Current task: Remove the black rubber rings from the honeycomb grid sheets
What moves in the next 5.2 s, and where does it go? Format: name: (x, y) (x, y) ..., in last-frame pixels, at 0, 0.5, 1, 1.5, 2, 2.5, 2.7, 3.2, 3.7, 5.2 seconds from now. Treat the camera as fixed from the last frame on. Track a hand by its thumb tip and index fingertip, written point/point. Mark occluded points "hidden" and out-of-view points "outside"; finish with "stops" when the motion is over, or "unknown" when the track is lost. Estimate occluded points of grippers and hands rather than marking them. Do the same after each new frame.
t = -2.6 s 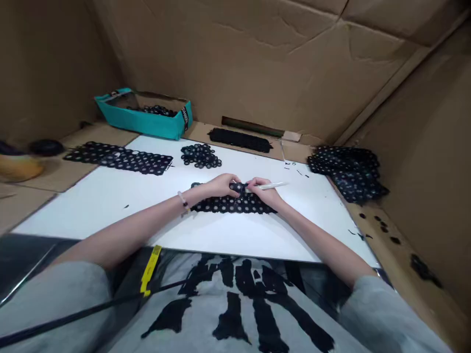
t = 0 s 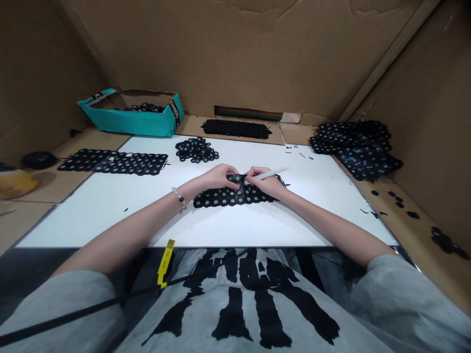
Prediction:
black rubber honeycomb sheet: (239, 191) (240, 192) (246, 191) (246, 192) (246, 192) (246, 190) (246, 190) (251, 192) stops

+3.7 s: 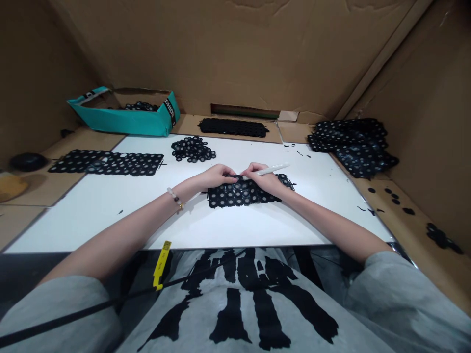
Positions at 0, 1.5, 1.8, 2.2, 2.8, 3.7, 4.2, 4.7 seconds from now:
black rubber honeycomb sheet: (249, 191) (249, 191) (250, 188) (253, 190) (259, 191) stops
white pen-shaped tool: (267, 171) (265, 173) (261, 177) (271, 167) (279, 159) (304, 156) (272, 163) (266, 173)
left hand: (240, 181)/(237, 184) (236, 188)/(241, 174) (236, 186)/(241, 171) (235, 184)/(233, 183) (237, 184)/(233, 184) (237, 183)/(233, 184) (240, 184)/(237, 184) (240, 184)/(238, 184)
right hand: (244, 173)/(247, 178) (244, 177)/(247, 182) (241, 178)/(244, 182) (250, 175)/(253, 180) (260, 156)/(260, 170) (288, 164)/(293, 179) (249, 161)/(256, 171) (247, 180)/(245, 178)

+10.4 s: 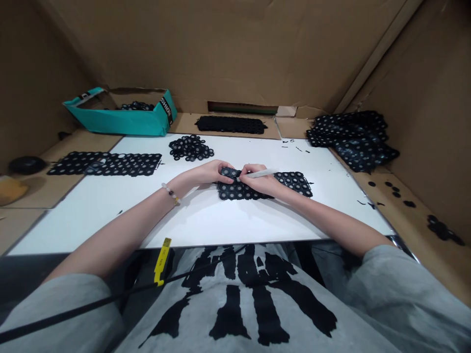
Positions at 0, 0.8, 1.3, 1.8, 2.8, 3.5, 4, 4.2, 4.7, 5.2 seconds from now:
white pen-shaped tool: (260, 174) (260, 173) (253, 166) (252, 170) (250, 171) (253, 170) (250, 173) (250, 173) (252, 170) (256, 169)
left hand: (235, 184)/(237, 176) (233, 182)/(233, 177) (227, 175)/(222, 176) (229, 175)/(222, 178) (229, 175)/(221, 178) (226, 183)/(213, 182) (227, 180)/(214, 180) (228, 182)/(216, 181) (227, 174)/(218, 178) (228, 182)/(215, 183)
right hand: (241, 177)/(243, 181) (241, 177)/(243, 181) (233, 168)/(238, 170) (234, 171)/(236, 173) (233, 171)/(234, 175) (235, 175)/(238, 178) (232, 175)/(235, 179) (232, 175)/(234, 179) (233, 173)/(235, 177) (235, 173)/(238, 176)

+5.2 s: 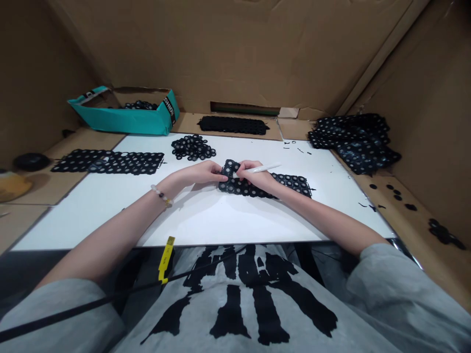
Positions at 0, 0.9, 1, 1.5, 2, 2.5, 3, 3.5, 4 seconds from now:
left hand: (229, 181)/(216, 183) (225, 187)/(227, 180) (224, 188)/(230, 179) (226, 185)/(227, 179) (222, 190)/(213, 187) (223, 188)/(213, 188) (226, 184)/(216, 185) (226, 182)/(215, 184) (232, 181)/(223, 181)

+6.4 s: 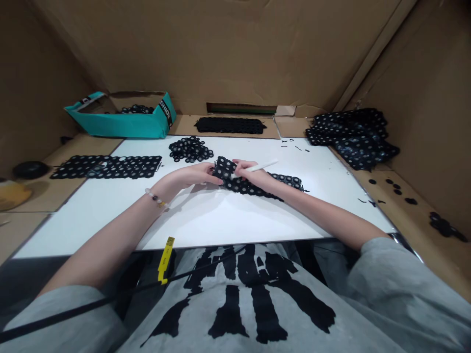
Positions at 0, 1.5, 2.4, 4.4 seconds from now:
white pen-shaped tool: (255, 168) (258, 171) (257, 173) (251, 177)
left hand: (226, 184)/(224, 178) (232, 180)/(224, 182) (229, 172)/(225, 174) unknown

